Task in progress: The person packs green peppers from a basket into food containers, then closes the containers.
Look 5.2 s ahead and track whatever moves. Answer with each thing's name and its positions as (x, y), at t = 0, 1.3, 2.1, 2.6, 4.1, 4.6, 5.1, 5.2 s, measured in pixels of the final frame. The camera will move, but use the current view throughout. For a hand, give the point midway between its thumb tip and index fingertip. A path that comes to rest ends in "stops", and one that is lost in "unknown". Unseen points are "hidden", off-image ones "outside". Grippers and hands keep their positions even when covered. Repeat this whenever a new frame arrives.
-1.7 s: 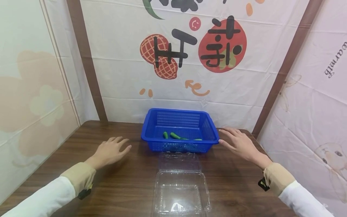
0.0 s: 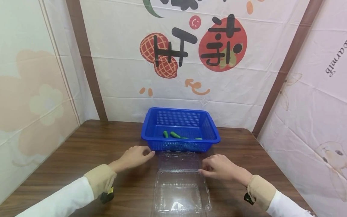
clear plastic clamshell container: (181, 183) (180, 183) (180, 184) (181, 184) (178, 167) (176, 165) stops
left hand: (145, 153) (153, 161) (152, 164) (152, 166) (154, 157) stops
right hand: (196, 172) (196, 176) (197, 179) (198, 181) (189, 164) (187, 162) (187, 158) (187, 155)

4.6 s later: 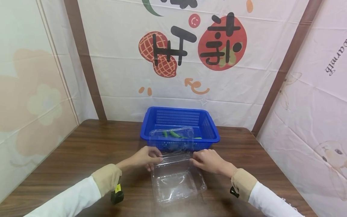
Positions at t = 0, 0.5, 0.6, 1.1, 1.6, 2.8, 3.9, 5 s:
right hand: (187, 161) (187, 158) (187, 155) (189, 140) (192, 130) (188, 137) stops

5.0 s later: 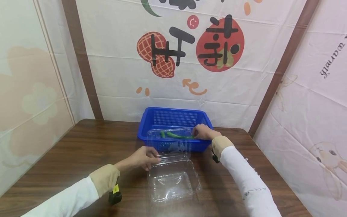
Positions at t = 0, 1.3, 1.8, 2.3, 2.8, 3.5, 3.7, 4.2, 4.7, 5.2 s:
green pepper: (188, 137) (192, 133) (193, 132) (193, 132) (193, 128) (194, 127) (195, 126) (197, 125) (200, 126) (194, 138)
right hand: (186, 137) (187, 134) (188, 134) (188, 133) (190, 131) (192, 130) (192, 130) (194, 129) (195, 132) (190, 143)

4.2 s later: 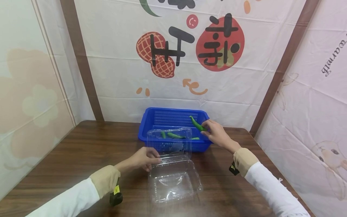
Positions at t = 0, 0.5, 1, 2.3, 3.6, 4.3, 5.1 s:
green pepper: (197, 125) (200, 126) (194, 138) (172, 178) (172, 181) stops
right hand: (194, 130) (196, 132) (190, 143) (172, 177) (170, 173) (179, 155) (191, 141)

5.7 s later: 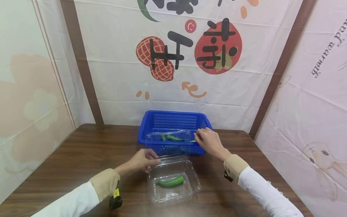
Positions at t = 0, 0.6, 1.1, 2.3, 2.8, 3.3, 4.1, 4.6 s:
right hand: (190, 136) (185, 134) (182, 137) unknown

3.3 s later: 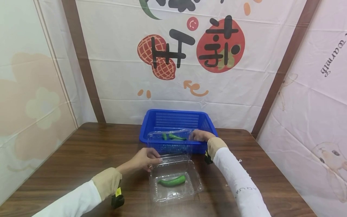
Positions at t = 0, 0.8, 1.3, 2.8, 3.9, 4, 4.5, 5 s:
green pepper: hidden hidden hidden (186, 125) (192, 125) (193, 129) (187, 148) (179, 164)
right hand: (184, 140) (183, 140) (182, 140) (187, 132) (192, 131) (193, 135) (188, 149) (183, 162)

